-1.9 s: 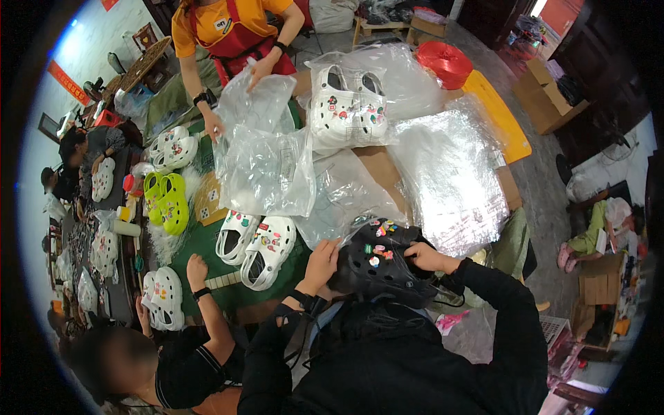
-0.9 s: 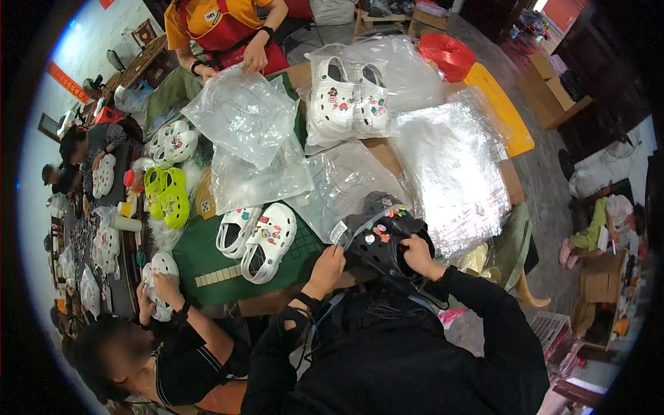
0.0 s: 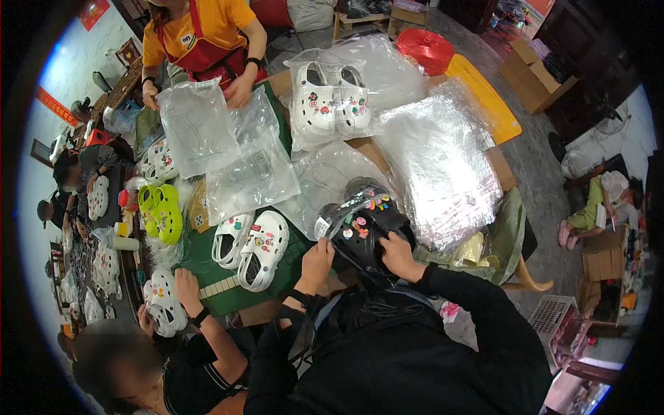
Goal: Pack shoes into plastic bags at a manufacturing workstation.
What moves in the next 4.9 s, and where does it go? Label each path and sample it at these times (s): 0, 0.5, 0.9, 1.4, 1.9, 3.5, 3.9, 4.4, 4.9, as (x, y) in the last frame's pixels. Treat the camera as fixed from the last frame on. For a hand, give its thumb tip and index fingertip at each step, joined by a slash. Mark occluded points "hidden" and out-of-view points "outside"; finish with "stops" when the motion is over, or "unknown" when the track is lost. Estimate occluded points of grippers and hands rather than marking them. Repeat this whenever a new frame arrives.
pair of black clogs with charms: (369, 228) (363, 232) (350, 233) (354, 234) (357, 234) (361, 236) (359, 226) stops
clear plastic bag with barcode label: (334, 189) (326, 193) (314, 190) (313, 192) (318, 195) (332, 197) (327, 192) (328, 188) (332, 187)
left hand: (330, 247)/(326, 244) (334, 253)/(330, 252) (318, 249)/(315, 248) (331, 254)/(328, 252) (333, 257)/(330, 252) (318, 253)/(315, 250) (320, 249)/(317, 246) (322, 252)/(320, 251) (324, 252)/(322, 250)
right hand: (387, 251)/(382, 243) (374, 252)/(369, 240) (360, 240)/(352, 228) (340, 234)/(332, 226) (379, 201)/(377, 194) (395, 215)/(393, 205) (394, 210)/(392, 201) (388, 201)/(391, 198) (400, 210)/(401, 208)

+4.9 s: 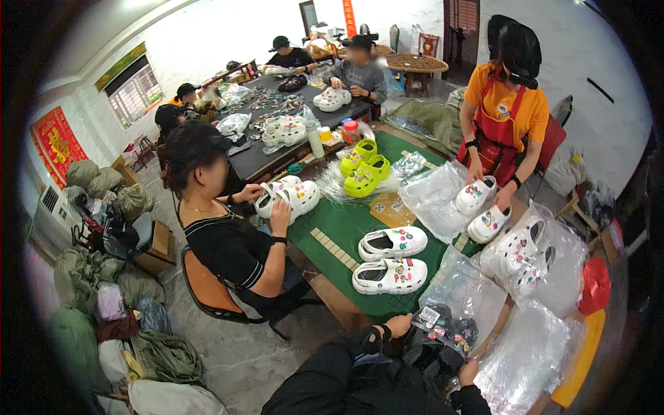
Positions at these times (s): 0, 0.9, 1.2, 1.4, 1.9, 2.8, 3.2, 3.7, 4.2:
pair of black clogs with charms: (443, 338) (428, 340) (438, 345) (439, 344) (442, 339) (465, 317) (454, 316) (445, 321) (468, 304)
clear plastic bag with barcode label: (462, 301) (455, 306) (458, 312) (458, 309) (463, 308) (448, 324) (441, 325) (441, 330) (457, 316)
left hand: (408, 323)/(408, 321) (404, 314)/(401, 319) (404, 337)/(403, 334) (403, 336)/(402, 334) (411, 325)/(413, 322) (432, 299)/(427, 306) (420, 295)/(419, 301) (408, 302)/(408, 303) (423, 284)/(423, 286)
right hand: (466, 363)/(467, 363) (452, 367)/(452, 363) (456, 373)/(455, 367) (452, 375)/(450, 368) (451, 368)/(446, 368) (489, 340)/(483, 343) (484, 341)/(477, 341) (476, 342)/(476, 341) (505, 324)/(501, 332)

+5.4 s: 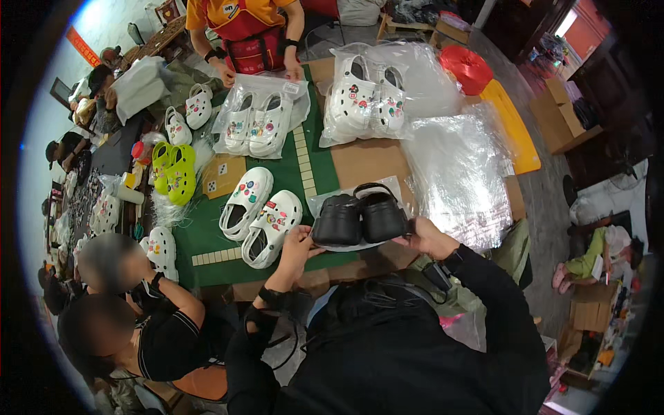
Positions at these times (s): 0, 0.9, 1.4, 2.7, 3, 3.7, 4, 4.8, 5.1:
pair of black clogs with charms: (360, 219) (357, 181) (352, 206) (380, 174) (375, 197) (467, 116) (444, 88) (425, 81) (425, 81)
clear plastic bag with barcode label: (360, 216) (355, 190) (350, 189) (378, 166) (377, 183) (471, 103) (445, 77) (423, 75) (423, 75)
left hand: (313, 232)/(314, 231) (306, 198)/(305, 198) (323, 244)/(320, 239) (388, 205)/(381, 200) (436, 228)/(445, 216) (329, 245)/(327, 239) (325, 255)/(321, 251) (313, 233)/(313, 229) (339, 153)/(343, 151)
right hand: (406, 220)/(393, 219) (417, 183)/(417, 180) (401, 226)/(405, 225) (375, 236)/(387, 193) (414, 209)/(405, 197) (514, 92)/(508, 90) (481, 52)/(476, 54) (398, 107)/(396, 109) (340, 226)/(328, 220)

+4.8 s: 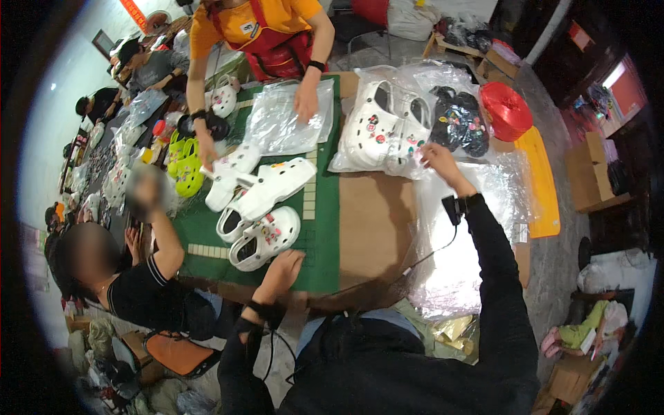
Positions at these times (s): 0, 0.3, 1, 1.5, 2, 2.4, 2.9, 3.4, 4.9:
left hand: (301, 261)/(302, 257) (331, 203)/(339, 198) (185, 215)/(204, 213) outside/(326, 414) (127, 245)/(145, 245) (107, 256)/(124, 250) (94, 265)/(111, 282) (93, 267)/(107, 293) (332, 331)/(332, 321)
right hand: (423, 150)/(420, 152) (318, 272)/(310, 260) (256, 302)/(240, 289) (247, 345)/(240, 341) (231, 309)/(234, 306) (228, 325)/(231, 321) (221, 307)/(218, 303) (207, 313)/(203, 306) outside

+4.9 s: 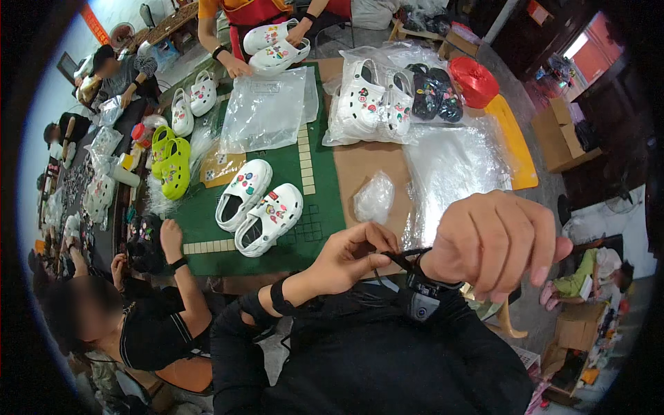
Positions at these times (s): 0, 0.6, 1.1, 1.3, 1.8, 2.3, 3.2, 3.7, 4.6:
crumpled clear plastic bag: (375, 198) (375, 198) (375, 198) (375, 198) (375, 198) (375, 198) (375, 198) (345, 215) (349, 226)
left hand: (390, 262)/(385, 254) (399, 297)/(391, 287) (437, 273)/(450, 259) (439, 279)/(449, 274) (397, 217)/(396, 203) (311, 144)/(307, 136) (392, 244)/(398, 250) (342, 233)/(333, 223) (338, 242)/(335, 215)
right hand: (567, 246)/(537, 278) (600, 264)/(575, 281) (553, 375)/(525, 388) (538, 401)/(524, 393) (337, 286)/(333, 278) (291, 252)/(283, 248) (340, 224)/(334, 214) (353, 215)/(356, 216) (363, 205)/(362, 203)

